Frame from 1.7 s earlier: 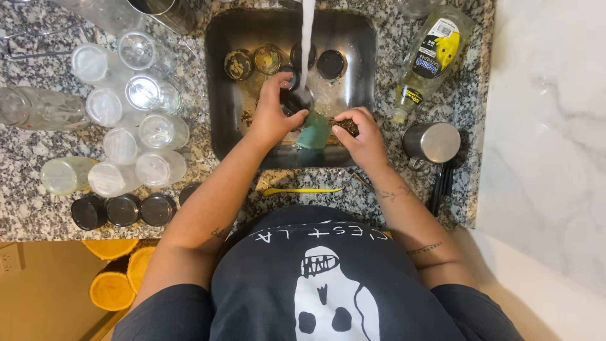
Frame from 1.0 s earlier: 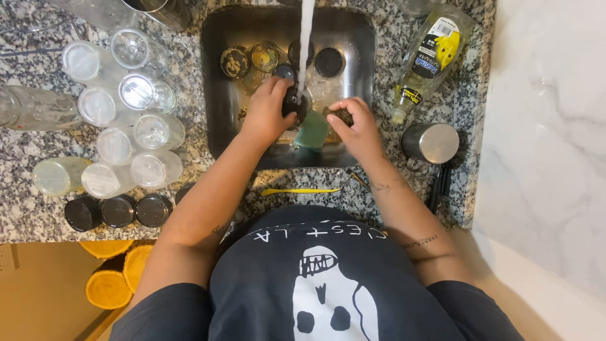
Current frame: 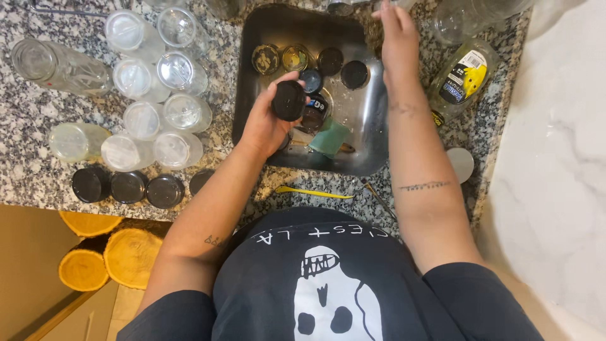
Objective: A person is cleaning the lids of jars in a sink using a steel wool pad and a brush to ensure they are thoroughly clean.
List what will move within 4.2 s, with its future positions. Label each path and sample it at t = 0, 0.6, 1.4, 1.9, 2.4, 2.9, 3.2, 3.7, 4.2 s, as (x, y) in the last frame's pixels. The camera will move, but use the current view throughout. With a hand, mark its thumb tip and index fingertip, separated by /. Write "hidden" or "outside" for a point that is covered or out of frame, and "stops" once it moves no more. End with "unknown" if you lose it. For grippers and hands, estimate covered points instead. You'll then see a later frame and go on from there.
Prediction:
steel wool pad: hidden (345, 114) (306, 131) (306, 127) (304, 135) (309, 118) (319, 130) (343, 144) (373, 155)
black jar lid: (289, 100) (311, 117) (312, 112) (312, 109) (305, 113) (308, 116) (314, 116) (296, 176) (303, 209)
left hand: (275, 86)/(295, 75) (290, 93)/(316, 91) (288, 93)/(310, 85) (297, 80)/(305, 87) (287, 87)/(290, 96) (298, 80)/(296, 94) (293, 96)/(302, 95) (296, 161)/(292, 142) (312, 139)/(314, 125)
right hand: (384, 4)/(371, 18) (326, 121)/(337, 102) (294, 136)/(296, 120) (298, 135)/(298, 119) (298, 142)/(292, 124) (309, 126)/(302, 109) (313, 141)/(306, 127) (337, 154)/(333, 136) (364, 165)/(366, 143)

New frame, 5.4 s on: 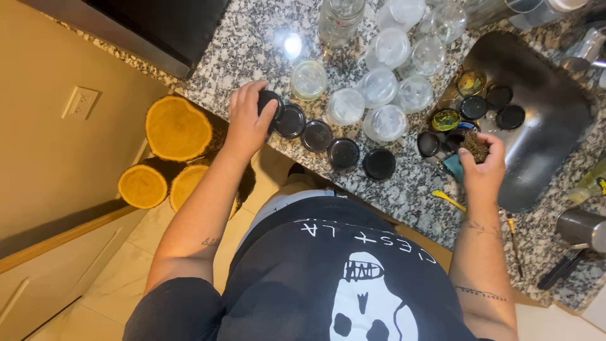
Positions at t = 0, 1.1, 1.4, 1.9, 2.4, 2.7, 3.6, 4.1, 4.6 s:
steel wool pad: (474, 146) (411, 128) (366, 125) (352, 149) (369, 143) (370, 142) (328, 121) (327, 117) (315, 126)
black jar lid: (268, 105) (84, 201) stops
black jar lid: (473, 107) (473, 107) (473, 107) (299, 72) (303, 82) (310, 77) (317, 112) (319, 116) (312, 121)
left hand: (273, 102)/(265, 83) (321, 154)/(326, 146) (305, 105)/(306, 95) (306, 80)/(298, 55) (305, 83)/(301, 66) (309, 79)/(309, 62) (304, 106)/(322, 93) (306, 112)/(326, 101) (313, 101)/(326, 107)
right hand: (464, 151)/(479, 137) (393, 133)/(413, 113) (353, 136)/(365, 118) (343, 155)/(350, 136) (359, 148)/(367, 131) (360, 147)/(368, 131) (316, 125)/(326, 109) (317, 118)/(331, 105) (316, 135)/(307, 124)

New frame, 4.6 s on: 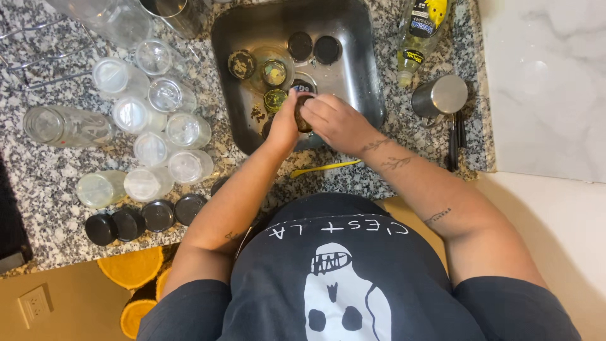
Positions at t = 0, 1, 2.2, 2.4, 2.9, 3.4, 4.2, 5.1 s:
steel wool pad: (307, 114) (295, 101) (300, 105) (301, 101) (300, 107) (305, 84) (341, 55) (329, 32)
black jar lid: (303, 113) (304, 82) (288, 30) (291, 60) (296, 79) outside (292, 48) (296, 45)
left hand: (300, 89)/(314, 95) (276, 76)/(299, 86) (283, 88)/(298, 79) (286, 81)/(307, 85) (290, 89)/(293, 91) (253, 75)/(280, 59) (269, 63)/(292, 60) (289, 63)/(303, 70)
right hand: (310, 122)/(300, 113) (294, 102)/(289, 100) (292, 92)/(298, 104) (299, 105)/(296, 103) (300, 109)/(297, 104) (312, 80)/(307, 84) (335, 58)/(336, 48) (318, 40)/(321, 28)

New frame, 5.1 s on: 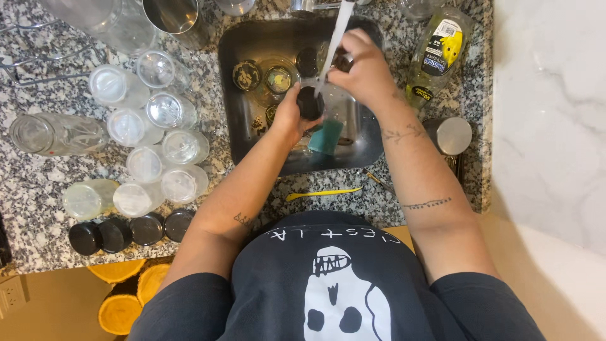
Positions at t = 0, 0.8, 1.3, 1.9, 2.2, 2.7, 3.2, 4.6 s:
steel wool pad: (342, 63) (343, 97) (342, 84) (351, 100) (343, 99) (334, 111) (318, 128) (321, 113)
black jar lid: (310, 103) (309, 105) (299, 100) (303, 88) (304, 102) (310, 116) (294, 111) (296, 119)
left hand: (296, 83)/(310, 90) (308, 84)/(307, 91) (288, 78)/(312, 88) (314, 90)/(303, 72) (322, 120)/(301, 74) (313, 111)/(302, 77) (280, 92)/(293, 86) (278, 91)/(295, 91)
right hand: (329, 69)/(334, 58) (337, 104)/(343, 86) (336, 87)/(344, 70) (347, 103)/(351, 90) (336, 102)/(342, 86) (319, 113)/(329, 95) (311, 127)/(311, 111) (311, 115)/(313, 100)

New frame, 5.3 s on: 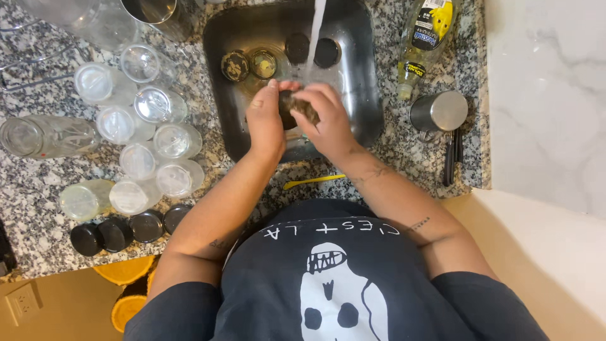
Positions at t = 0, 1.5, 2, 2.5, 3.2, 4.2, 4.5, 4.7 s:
steel wool pad: (304, 109) (315, 102) (314, 93) (306, 101) (304, 130) (310, 115) stops
black jar lid: (288, 109) (291, 104) (292, 105) (292, 114) (294, 109) (295, 124) stops
left hand: (273, 83)/(287, 83) (271, 95)/(294, 77) (267, 95)/(292, 71) (273, 101)/(292, 80) (271, 99)/(301, 82) (284, 109)/(312, 96) (297, 109)/(313, 102) (282, 108)/(314, 106)
right hand: (294, 109)/(293, 96) (305, 102)/(308, 87) (297, 100)/(296, 90) (294, 104)/(292, 93) (296, 121)/(293, 111) (305, 114)/(303, 110) (306, 115)/(303, 113) (305, 114)/(306, 108)

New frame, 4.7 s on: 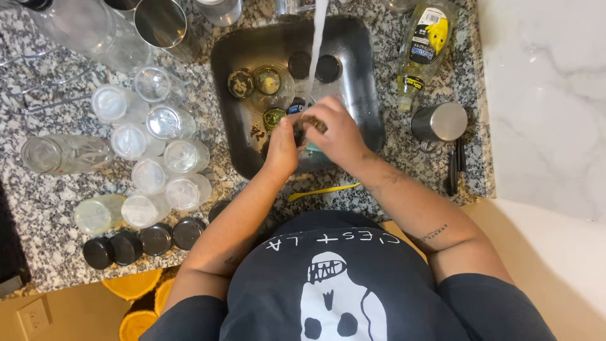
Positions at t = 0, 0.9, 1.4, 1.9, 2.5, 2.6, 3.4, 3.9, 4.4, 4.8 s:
steel wool pad: (312, 124) (338, 135) (344, 134) (319, 117) (333, 114) (321, 126) (348, 130) (349, 129) (336, 128) (314, 143)
black jar lid: (298, 133) (310, 96) (305, 96) (308, 110) (312, 124) (309, 127) (305, 104) (314, 94) (306, 126) (302, 125)
left hand: (282, 121)/(314, 118) (292, 77)/(321, 75) (290, 81)/(316, 81) (297, 101)/(311, 90) (299, 112)/(313, 111) (301, 114)/(314, 111) (318, 108)/(303, 86) (329, 110)/(306, 64) (314, 149)/(306, 104) (318, 134)/(303, 99)
right hand: (306, 126)/(306, 120) (330, 137)/(330, 126) (337, 132)/(337, 123) (313, 111)/(317, 103) (318, 119)/(320, 115) (309, 125)/(312, 118) (336, 130)/(343, 121) (340, 129)/(343, 121) (330, 121)/(333, 113) (310, 125)/(308, 122)

